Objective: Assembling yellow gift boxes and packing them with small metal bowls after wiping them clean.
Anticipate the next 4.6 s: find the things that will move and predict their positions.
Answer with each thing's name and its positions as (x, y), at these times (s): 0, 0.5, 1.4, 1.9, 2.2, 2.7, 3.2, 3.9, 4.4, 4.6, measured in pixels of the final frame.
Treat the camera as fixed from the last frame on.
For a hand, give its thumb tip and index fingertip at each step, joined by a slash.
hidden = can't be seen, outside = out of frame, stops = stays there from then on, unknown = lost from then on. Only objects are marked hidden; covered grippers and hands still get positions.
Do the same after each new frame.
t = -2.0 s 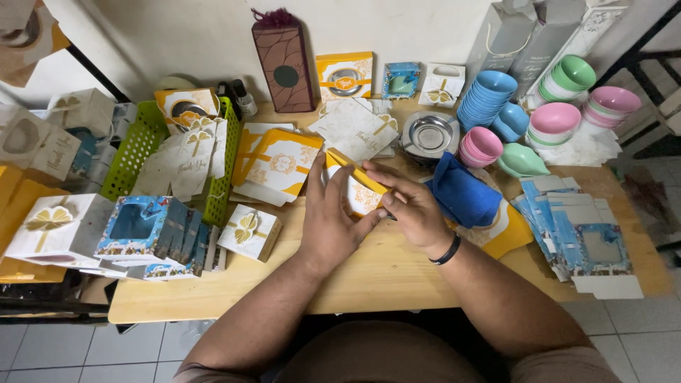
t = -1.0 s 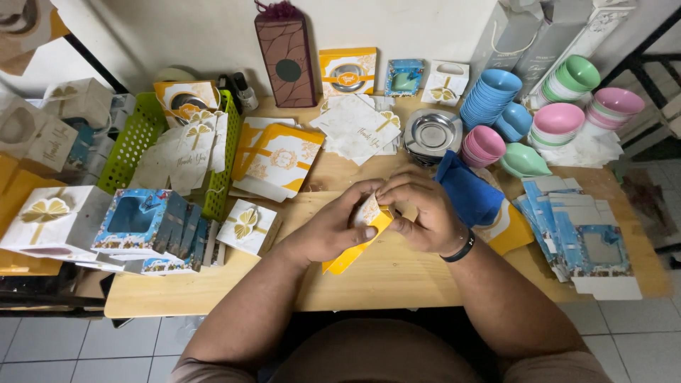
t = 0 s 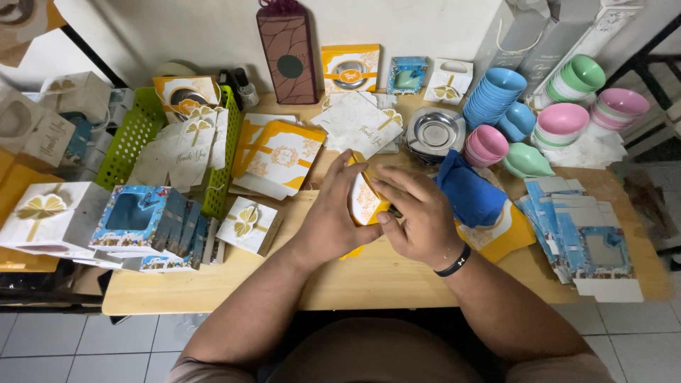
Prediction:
yellow and white window gift box: (364, 200) (369, 204) (358, 166) (371, 183) (378, 200) (381, 209) (390, 208) (397, 230) (370, 170) (366, 169)
left hand: (384, 227)/(367, 163) (348, 180)/(348, 153) (323, 161)/(323, 143) (349, 181)/(326, 135) (343, 177)/(348, 162) (336, 176)/(347, 186) (345, 179)/(352, 194) (350, 197)/(360, 194) (380, 218)/(345, 143) (375, 212)/(343, 143)
right hand: (379, 212)/(370, 179) (400, 176)/(386, 168) (392, 188)/(392, 195) (410, 168)/(416, 140) (418, 164)/(409, 169) (417, 169)/(405, 167) (428, 164)/(414, 164) (412, 201)/(404, 201) (389, 183)/(407, 192) (392, 180)/(403, 180)

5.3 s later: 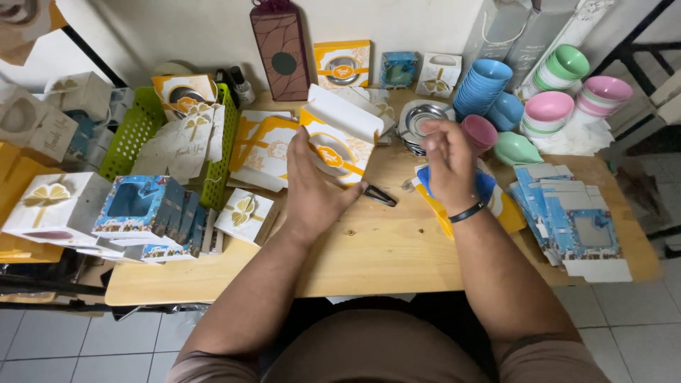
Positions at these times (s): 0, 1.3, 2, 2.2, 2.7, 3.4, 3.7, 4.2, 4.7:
yellow and white window gift box: (337, 144) (369, 155) (354, 154) (354, 160) (345, 139) stops
small square-rimmed metal bowl: (425, 119) (425, 119) (425, 119) (425, 119) (428, 123) (345, 160) (336, 160) (340, 167) (341, 166)
blue cleaning cloth: (476, 185) (476, 185) (476, 185) (476, 185) (476, 185) (476, 185) (442, 173) (442, 159) (358, 171)
left hand: (363, 185)/(299, 124) (334, 165)/(331, 140) (322, 161)/(319, 135) (325, 162)/(317, 130) (330, 167)/(299, 127) (342, 175)/(341, 140) (317, 165)/(349, 141) (319, 164)/(360, 147) (355, 189)/(352, 152)
right hand: (431, 141)/(426, 122) (396, 156)/(392, 131) (410, 164)/(407, 153) (418, 165)/(415, 149) (435, 141)/(429, 135) (351, 202)/(351, 191) (440, 166)/(450, 152) (471, 146)/(462, 131) (354, 209)/(350, 166)

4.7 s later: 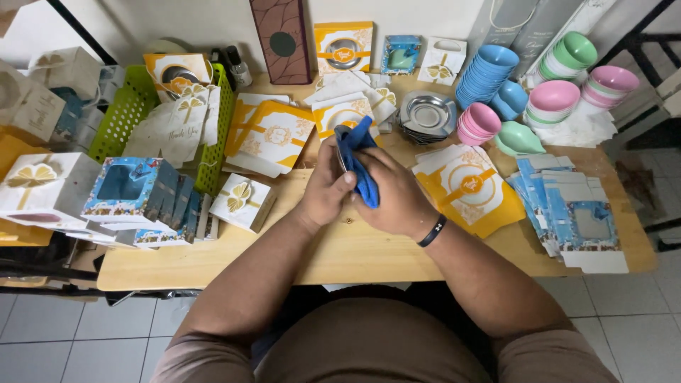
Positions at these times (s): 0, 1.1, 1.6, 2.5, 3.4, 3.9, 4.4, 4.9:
small square-rimmed metal bowl: (342, 152) (351, 182) (339, 129) (368, 144) (368, 144) (327, 127) (330, 135) (381, 143)
blue cleaning cloth: (360, 157) (357, 146) (356, 178) (393, 160) (404, 132) (405, 155) (434, 179) (472, 178)
left hand: (354, 177)/(351, 139) (350, 163)/(362, 178) (321, 141)/(351, 141) (363, 170)/(375, 161) (354, 163)/(346, 128) (311, 146)/(299, 122) (312, 147)/(306, 128) (337, 150)/(317, 126)
right hand: (352, 197)/(350, 153) (360, 178)/(345, 157) (357, 190)/(347, 174) (417, 135)/(397, 129) (399, 147)/(407, 114) (417, 162)/(404, 130) (440, 130)/(446, 144) (396, 144)/(393, 153)

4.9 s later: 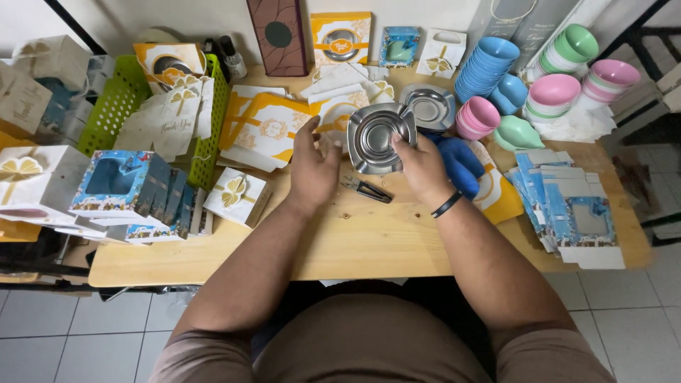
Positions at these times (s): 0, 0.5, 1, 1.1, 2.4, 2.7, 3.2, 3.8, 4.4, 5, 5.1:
yellow and white window gift box: (338, 115) (337, 110) (360, 145) (373, 151) (377, 145) (381, 148) (373, 156) (369, 158) (373, 164) stops
small square-rimmed metal bowl: (381, 137) (377, 137) (444, 99) (453, 94) (365, 149) (375, 151) (365, 153) (367, 157) stops
left hand: (336, 143)/(316, 119) (322, 135)/(299, 122) (333, 142)/(331, 120) (337, 144)/(338, 122) (334, 145)/(330, 119) (342, 151)/(335, 113) (336, 149)/(334, 121) (340, 143)/(348, 131) (339, 141)/(340, 122) (340, 136)/(343, 129) (341, 136)/(344, 129)
right hand: (396, 138)/(392, 147) (392, 130)/(388, 143) (458, 114)/(450, 105) (464, 110)/(458, 104) (406, 140)/(423, 117) (411, 135)/(409, 127) (399, 141)/(397, 126) (401, 139)/(398, 126) (403, 132)/(397, 118) (402, 135)/(394, 130) (402, 134)/(395, 131)

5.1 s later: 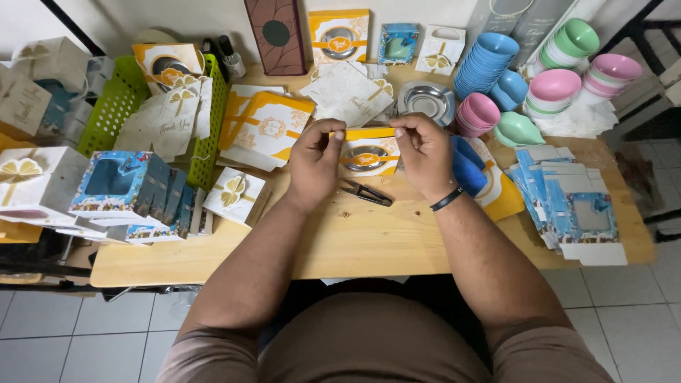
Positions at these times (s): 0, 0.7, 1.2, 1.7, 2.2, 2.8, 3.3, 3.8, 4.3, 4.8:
left hand: (339, 133)/(343, 126) (346, 136)/(345, 134) (345, 140)/(346, 134) (363, 149)/(355, 138) (358, 142)/(361, 137) (365, 143)/(365, 139) (367, 150)/(367, 139) (372, 143)/(368, 143) (337, 137)/(338, 131) (336, 138)/(337, 126)
right hand: (400, 130)/(393, 127) (395, 134)/(394, 136) (389, 141)/(392, 138) (386, 142)/(388, 139) (384, 144)/(375, 137) (386, 146)/(381, 137) (387, 145)/(386, 130) (384, 142)/(384, 142) (391, 140)/(389, 132) (397, 140)/(396, 123)

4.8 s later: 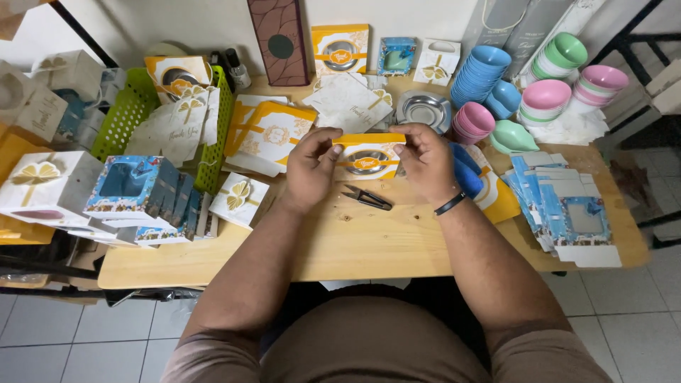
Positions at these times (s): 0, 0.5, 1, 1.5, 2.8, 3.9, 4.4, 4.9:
yellow and white window gift box: (367, 156) (369, 154) (368, 152) (384, 143) (378, 118) (382, 124) (382, 122) (378, 126)
small square-rimmed metal bowl: (366, 162) (367, 160) (368, 157) (384, 143) (378, 118) (383, 123) (383, 120) (379, 126)
left hand: (338, 144)/(339, 132) (338, 144)/(339, 140) (343, 148)/(342, 133) (370, 195)/(346, 122) (347, 146)/(347, 128) (336, 159)/(312, 123) (268, 199)/(248, 166) (274, 223)/(242, 183)
right hand: (396, 146)/(395, 129) (398, 146)/(395, 128) (392, 151)/(395, 124) (410, 130)/(405, 122) (403, 135)/(405, 101) (393, 168)/(408, 115) (395, 162)/(412, 113) (393, 166)/(408, 117)

